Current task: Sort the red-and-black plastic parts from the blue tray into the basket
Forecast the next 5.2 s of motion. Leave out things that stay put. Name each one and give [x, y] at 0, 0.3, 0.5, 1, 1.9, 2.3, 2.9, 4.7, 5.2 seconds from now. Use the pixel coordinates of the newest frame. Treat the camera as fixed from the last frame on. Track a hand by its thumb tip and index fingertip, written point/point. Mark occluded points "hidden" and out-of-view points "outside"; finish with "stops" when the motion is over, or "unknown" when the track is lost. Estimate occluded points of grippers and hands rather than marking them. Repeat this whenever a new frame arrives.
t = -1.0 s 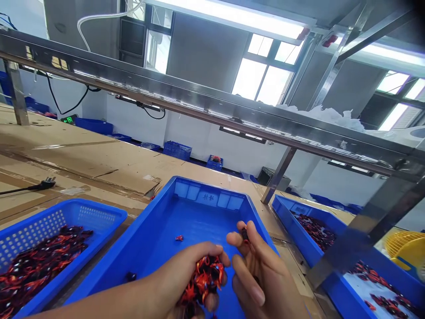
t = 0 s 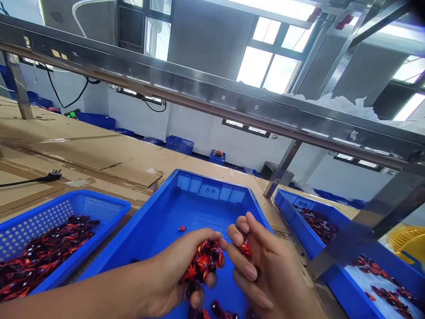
handful of red-and-black plastic parts: [203, 264] [199, 255] [198, 253] [201, 249] [201, 255] [200, 266] [201, 259] [198, 267] [202, 264]
small bunch of red-and-black plastic parts: [246, 250] [248, 260] [244, 260] [222, 239] [234, 260] [240, 271] [246, 263] hidden [243, 259]
left hand: [218, 230]/[224, 257] [214, 224]/[220, 240] [212, 221]/[219, 250] [213, 219]/[221, 244] [211, 223]/[220, 239] [216, 236]/[218, 261] [214, 226]/[220, 254] [213, 221]/[217, 249] [214, 217]/[223, 248]
right hand: [248, 212]/[242, 235] [207, 259]/[212, 233] [209, 256]/[206, 236] [221, 238]/[219, 237] [225, 242]/[223, 249] [209, 256]/[212, 264] [230, 231]/[234, 256] unknown

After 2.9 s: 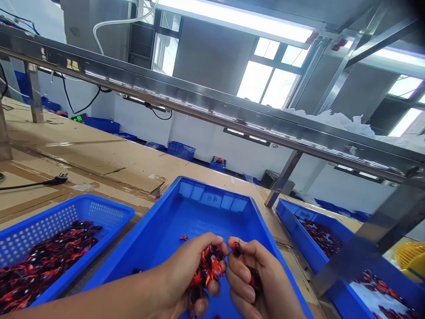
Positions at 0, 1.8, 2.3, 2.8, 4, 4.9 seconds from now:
handful of red-and-black plastic parts: [207, 269] [207, 277] [210, 274] [209, 287] [207, 274] [207, 270]
small bunch of red-and-black plastic parts: [252, 275] hidden [249, 271] [242, 281] [252, 267] [252, 263]
left hand: [220, 235]/[225, 265] [221, 231]/[225, 259] [222, 227]/[230, 259] [224, 231]/[224, 262] [219, 220]/[226, 265] [229, 229]/[235, 253]

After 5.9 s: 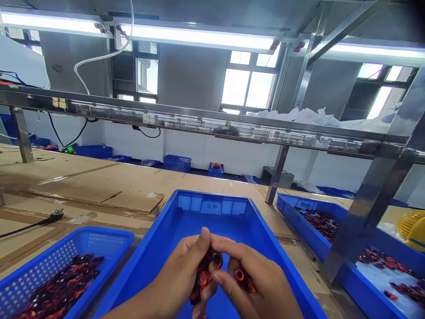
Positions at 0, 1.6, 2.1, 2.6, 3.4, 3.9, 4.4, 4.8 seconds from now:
handful of red-and-black plastic parts: [205, 275] hidden hidden [187, 249] [193, 256] [193, 257] [192, 250] [188, 239]
right hand: [215, 274]/[210, 247] [79, 264]/[85, 264] unknown

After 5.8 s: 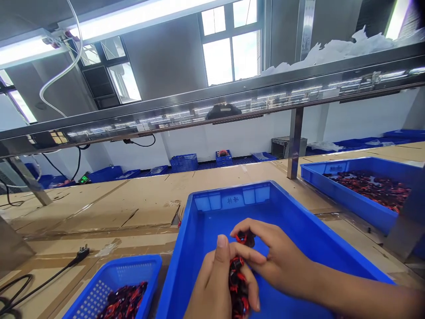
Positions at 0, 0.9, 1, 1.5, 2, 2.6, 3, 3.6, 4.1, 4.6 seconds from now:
handful of red-and-black plastic parts: [238, 287] [228, 271] [229, 272] [212, 279] [206, 312] [201, 314] [197, 316] [223, 280] [240, 287] [236, 302]
small bunch of red-and-black plastic parts: [245, 238] [257, 266] [257, 267] [277, 248] [259, 240] [283, 271] [280, 314] [269, 275] hidden hidden
left hand: [225, 230]/[260, 254] [214, 228]/[238, 245] [216, 228]/[241, 246] [217, 243]/[242, 223] [220, 276]/[257, 267] unknown
right hand: [245, 251]/[235, 243] [241, 293]/[234, 276] [238, 293]/[233, 275] [276, 244]/[264, 250] [254, 223]/[252, 236] [247, 276]/[274, 293] outside [236, 318]/[232, 255] outside/[242, 277] [241, 303]/[239, 284]

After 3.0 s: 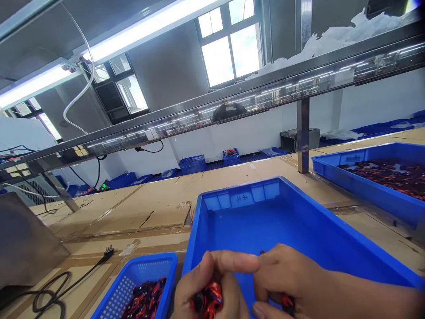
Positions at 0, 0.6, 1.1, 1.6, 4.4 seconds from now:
handful of red-and-black plastic parts: [208, 300] [233, 273] [251, 280] [247, 294] [232, 276]
small bunch of red-and-black plastic parts: [287, 303] [277, 267] hidden hidden hidden
left hand: [210, 253]/[241, 264] [225, 227]/[245, 227] [251, 241]/[261, 261] [245, 235]/[270, 264] [220, 226]/[245, 245]
right hand: [256, 308]/outside [246, 307]/[239, 250] [251, 311]/[252, 271] [251, 295]/[249, 278] [240, 287]/[222, 279]

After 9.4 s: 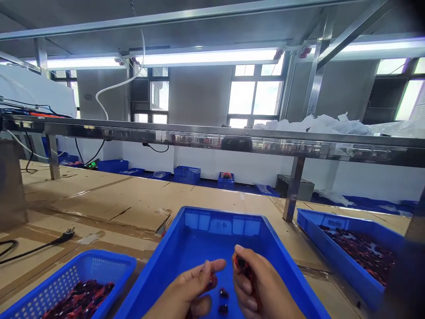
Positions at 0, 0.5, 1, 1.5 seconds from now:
handful of red-and-black plastic parts: [207, 285] [210, 279] [193, 316] [199, 317]
small bunch of red-and-black plastic parts: [243, 268] [242, 281] [241, 297] [245, 292]
left hand: [212, 258]/[225, 265] [209, 253]/[220, 269] [210, 256]/[220, 268] [202, 310]/[218, 270]
right hand: [235, 242]/[237, 270] [230, 249]/[234, 278] [207, 301]/[217, 283] [234, 266]/[230, 280]

